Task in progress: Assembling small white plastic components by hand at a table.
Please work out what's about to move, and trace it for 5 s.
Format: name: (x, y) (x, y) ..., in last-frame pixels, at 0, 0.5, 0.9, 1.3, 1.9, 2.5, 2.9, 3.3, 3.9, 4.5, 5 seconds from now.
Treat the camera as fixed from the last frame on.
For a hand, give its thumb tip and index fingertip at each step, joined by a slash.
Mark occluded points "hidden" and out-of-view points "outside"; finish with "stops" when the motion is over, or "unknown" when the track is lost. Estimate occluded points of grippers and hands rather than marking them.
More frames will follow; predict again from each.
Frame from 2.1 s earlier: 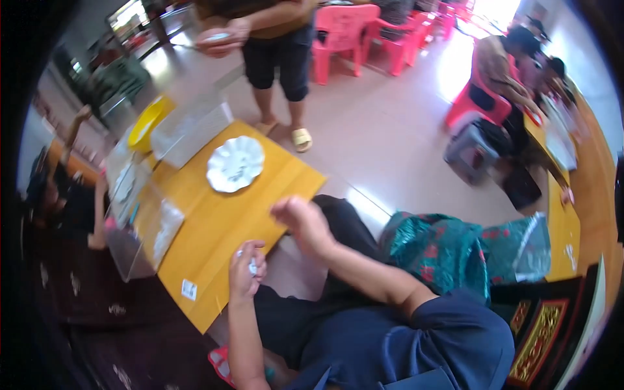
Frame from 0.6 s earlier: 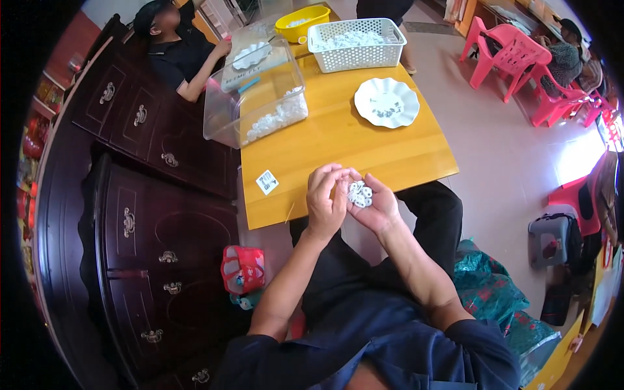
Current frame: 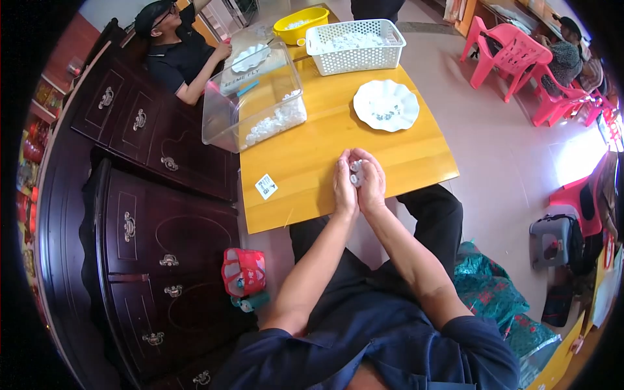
handful of small white plastic parts: (357, 173) (357, 164) (357, 164) (358, 165) (358, 165) (350, 158) stops
left hand: (339, 159)/(349, 150) (325, 146)/(333, 134) (332, 163)/(335, 151) (345, 178)/(352, 162) (324, 174)/(332, 155) (298, 137)/(301, 119) (254, 128)/(252, 125) (270, 158)/(272, 158) (276, 161)/(276, 147) (299, 132)/(296, 103) (301, 136)/(300, 114)
right hand: (366, 160)/(356, 150) (381, 148)/(372, 138) (404, 155)/(400, 144) (396, 202)/(390, 196) (388, 232)/(382, 230) (388, 234)/(384, 233) (356, 199)/(350, 189) (315, 138)/(331, 130) (322, 142)/(319, 128) stops

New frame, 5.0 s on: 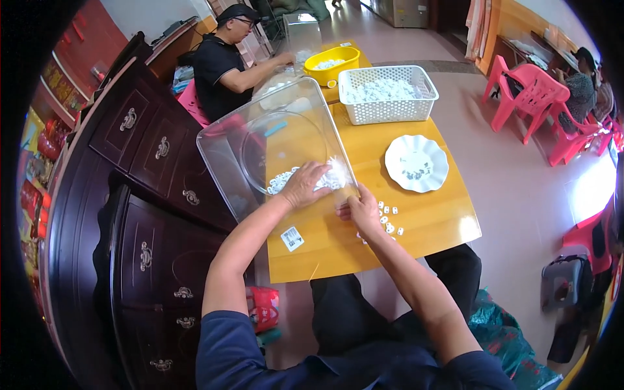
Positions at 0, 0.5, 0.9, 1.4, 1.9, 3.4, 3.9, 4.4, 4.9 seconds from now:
handful of small white plastic parts: hidden (313, 166) (297, 152) (302, 139) (343, 196) hidden hidden hidden hidden
left hand: (328, 189)/(328, 166) (319, 166)/(317, 163) (304, 152)/(296, 154) (306, 126)/(309, 136) (347, 193)/(344, 197) (351, 220)/(348, 206) (393, 298)/(394, 298) (368, 320)/(368, 319) (364, 322)/(364, 322)
right hand: (351, 199)/(346, 182) (348, 187)/(341, 180) (342, 171)/(335, 169) (330, 160)/(329, 158) (380, 237)/(377, 226) (434, 294)/(431, 297) (411, 310)/(411, 314) (434, 293)/(430, 301) (438, 298)/(431, 301)

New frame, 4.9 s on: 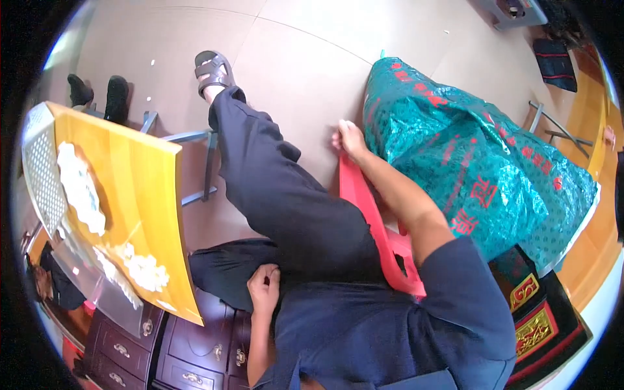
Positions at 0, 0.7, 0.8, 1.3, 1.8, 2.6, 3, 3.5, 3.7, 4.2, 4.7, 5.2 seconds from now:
teal plastic sack with red print: (468, 156) (468, 156) (491, 176) (494, 178) (480, 161) (482, 158) (480, 155) (423, 360) (423, 360) (423, 360) (423, 360) hidden
left hand: (275, 270)/(274, 268) (278, 266)/(278, 265) (279, 266)/(279, 265) (282, 264)/(281, 263) (281, 268)/(280, 267) (288, 263)/(286, 260) (287, 270)/(286, 266) (292, 278)/(294, 272) (303, 273)/(303, 269) (315, 276)/(317, 271) (314, 277)/(316, 271) (300, 283)/(301, 276)
right hand: (339, 120)/(335, 128) (400, 201)/(395, 206) (406, 184)/(400, 188) (406, 160)/(400, 165) (396, 217)/(394, 220) (427, 164)/(433, 171) (464, 187)/(468, 195) (332, 303)/(344, 300) (190, 301)/(195, 299) (164, 270)/(162, 271) (154, 259)/(147, 255) (145, 258)/(136, 254)

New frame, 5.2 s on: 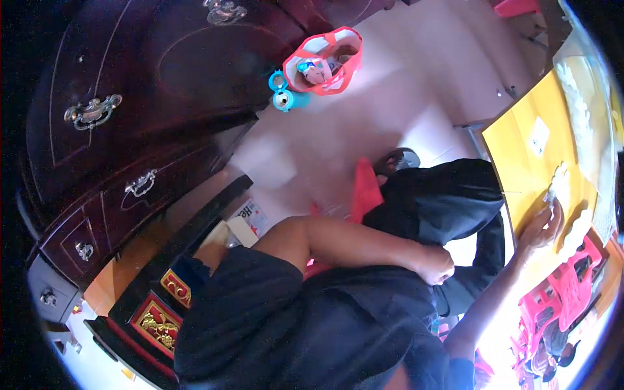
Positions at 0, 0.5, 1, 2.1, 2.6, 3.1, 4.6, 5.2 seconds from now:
small clear cup of tea: hidden hidden hidden hidden (127, 370) (127, 370) outside outside
left hand: (439, 282)/(437, 278) (356, 136)/(358, 138) (320, 84)/(323, 86) (366, 157)/(367, 165) (295, 166)/(295, 170) (217, 156)/(221, 158) (314, 157)/(316, 160) (258, 250)/(265, 245)
right hand: (551, 208)/(558, 200) (551, 211)/(556, 201) (561, 233)/(570, 225) outside outside outside/(120, 388) outside outside

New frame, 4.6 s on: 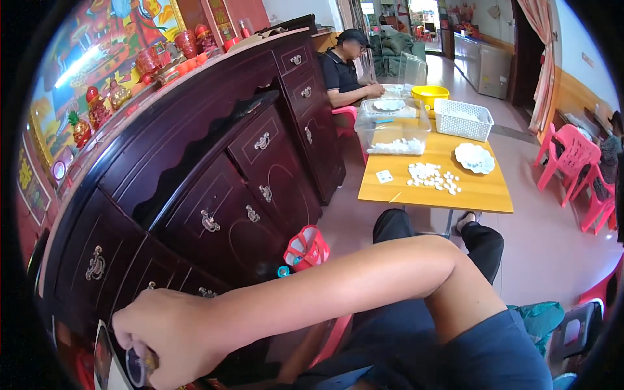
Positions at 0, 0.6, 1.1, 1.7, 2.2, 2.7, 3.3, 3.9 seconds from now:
small clear cup of tea: (141, 365) (177, 277) (189, 232) (225, 218) (252, 228) hidden hidden hidden
left hand: (315, 274)/(317, 277) (296, 308)/(301, 308) outside (137, 388)/(101, 376) unknown
right hand: (165, 377)/(141, 344) (194, 298)/(176, 258) (195, 250)/(184, 209) (231, 232)/(221, 201) (259, 243)/(244, 213) (317, 208)/(308, 196) (346, 277)/(317, 250) (364, 289)/(320, 247)

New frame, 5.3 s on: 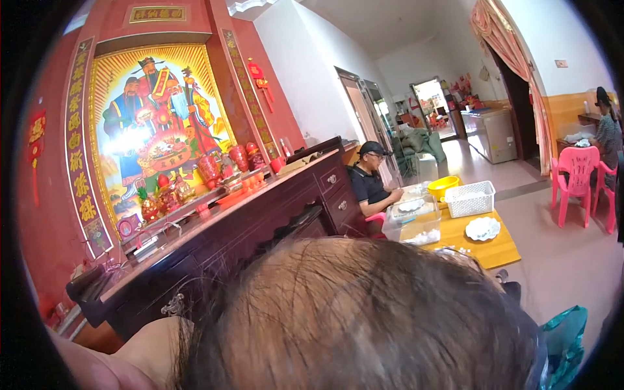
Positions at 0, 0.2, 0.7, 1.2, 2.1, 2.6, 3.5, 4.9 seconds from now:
right hand: (367, 295)/(336, 277) (347, 301)/(325, 286) (308, 336)/(291, 324) (305, 336)/(294, 326) (292, 332)/(286, 326) (367, 295)/(366, 295) (459, 311)/(460, 311) (453, 320)/(453, 317)

